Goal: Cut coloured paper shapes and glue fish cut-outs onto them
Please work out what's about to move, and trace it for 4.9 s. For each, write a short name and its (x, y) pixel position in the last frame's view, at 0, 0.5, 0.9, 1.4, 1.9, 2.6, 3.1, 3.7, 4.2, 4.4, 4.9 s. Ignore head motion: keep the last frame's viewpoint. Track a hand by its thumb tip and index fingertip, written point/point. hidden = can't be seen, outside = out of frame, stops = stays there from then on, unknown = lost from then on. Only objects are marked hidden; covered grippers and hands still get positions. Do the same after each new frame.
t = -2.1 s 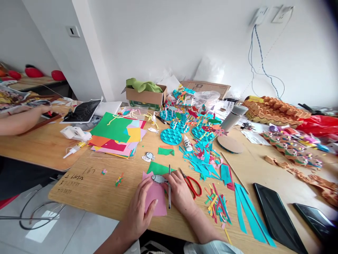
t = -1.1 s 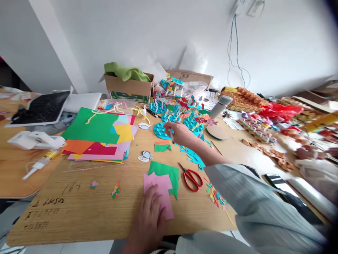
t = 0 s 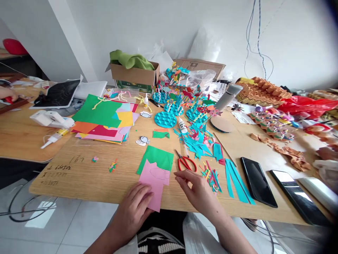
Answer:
pink paper sheet: (154, 183) (163, 200) (164, 184) (159, 170) (151, 144) (145, 123) (146, 125) (150, 127) stops
red-handled scissors: (185, 162) (185, 162) (185, 162) (185, 162) (184, 165) (167, 154) stops
left hand: (150, 204)/(154, 196) (147, 215)/(159, 215) (144, 230)/(136, 172) (154, 176)/(154, 165) (151, 149)/(147, 142) (145, 126)/(142, 123) (146, 128)/(143, 124) (150, 130)/(147, 126) stops
right hand: (177, 177)/(173, 178) (190, 174)/(171, 186) (182, 182)/(182, 176) (178, 173)/(176, 171) (197, 175)/(187, 168) (159, 154)/(164, 157) (158, 153)/(166, 159) (159, 151)/(166, 157) stops

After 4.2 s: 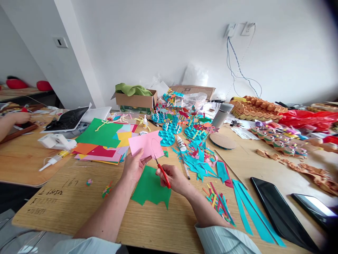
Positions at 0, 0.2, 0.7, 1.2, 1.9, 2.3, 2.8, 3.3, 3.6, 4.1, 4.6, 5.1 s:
pink paper sheet: (146, 145) (146, 146) (146, 145) (147, 145) (147, 146) (148, 147) (149, 147) (150, 147) (150, 147) (152, 149) stops
left hand: (145, 148)/(143, 144) (146, 148)/(143, 144) (146, 148)/(143, 145) (145, 148)/(143, 145) (145, 148)/(143, 145) (147, 149)/(144, 146) (148, 150)/(145, 146) (149, 150)/(146, 147) (149, 150)/(146, 147) (151, 152)/(149, 149) (153, 153)/(152, 150) (149, 148)/(150, 147)
right hand: (153, 171)/(161, 178) (153, 170)/(161, 178) (154, 169)/(160, 179) (154, 170)/(161, 179) (153, 172)/(163, 179) (154, 171)/(163, 178) (154, 171)/(163, 178) (153, 170)/(163, 178) (154, 169)/(162, 178) (154, 169)/(163, 176) (155, 166)/(161, 176) (156, 165)/(162, 174)

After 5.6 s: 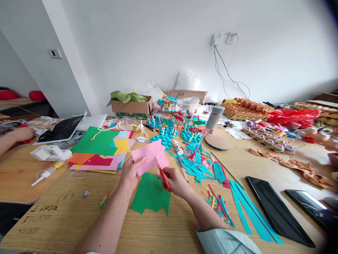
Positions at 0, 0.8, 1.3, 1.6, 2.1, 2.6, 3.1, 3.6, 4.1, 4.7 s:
pink paper sheet: (150, 157) (151, 159) (147, 165) (147, 166) (149, 168) (150, 168) stops
left hand: (148, 157)/(144, 154) (141, 152)/(139, 149) (144, 161)/(144, 162) (147, 167)/(148, 164) (148, 168)/(149, 165) (149, 167)/(150, 167) (149, 165)/(149, 164) stops
right hand: (153, 174)/(163, 181) (154, 175)/(163, 181) (155, 182)/(166, 185) (155, 184)/(167, 186) (155, 183)/(166, 187) (154, 181)/(166, 186) (155, 179)/(166, 186) stops

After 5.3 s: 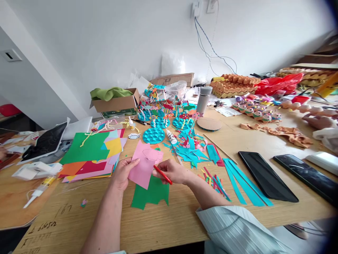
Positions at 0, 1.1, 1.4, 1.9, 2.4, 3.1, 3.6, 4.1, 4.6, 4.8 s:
pink paper sheet: (145, 164) (145, 163) (147, 165) (147, 165) (146, 167) (146, 171) (148, 172) stops
left hand: (143, 160)/(143, 161) (142, 160)/(142, 163) (144, 161)/(144, 164) (144, 161)/(145, 163) (143, 161)/(146, 162) (146, 163)/(147, 167) (144, 161)/(142, 164) stops
right hand: (150, 176)/(162, 180) (149, 174)/(159, 179) (149, 177)/(160, 179) (151, 186)/(161, 182) (153, 186)/(161, 183) (155, 185)/(160, 183) (153, 186)/(159, 183) (149, 184)/(150, 176) (151, 180)/(158, 180) (150, 181)/(154, 179)

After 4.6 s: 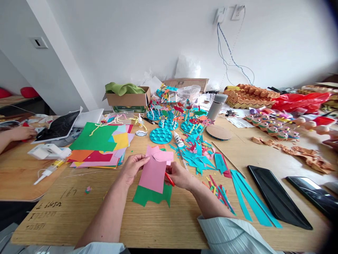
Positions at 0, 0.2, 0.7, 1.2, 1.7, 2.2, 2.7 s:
pink paper sheet: (155, 169) (156, 170) (154, 170) (163, 165) (164, 164) (167, 163) (166, 162)

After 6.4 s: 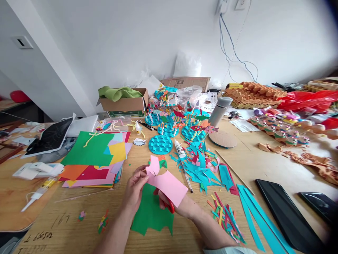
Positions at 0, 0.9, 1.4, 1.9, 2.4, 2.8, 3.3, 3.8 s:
red-handled scissors: (171, 206) (168, 205) (166, 204) (166, 202) (166, 200) (166, 202) stops
left hand: (149, 177)/(147, 181) (151, 180)/(150, 182) (153, 180)/(151, 183) (152, 177)/(152, 181) (154, 180)/(153, 186) (153, 182)/(152, 187) (152, 182)/(149, 189) (151, 182)/(148, 189)

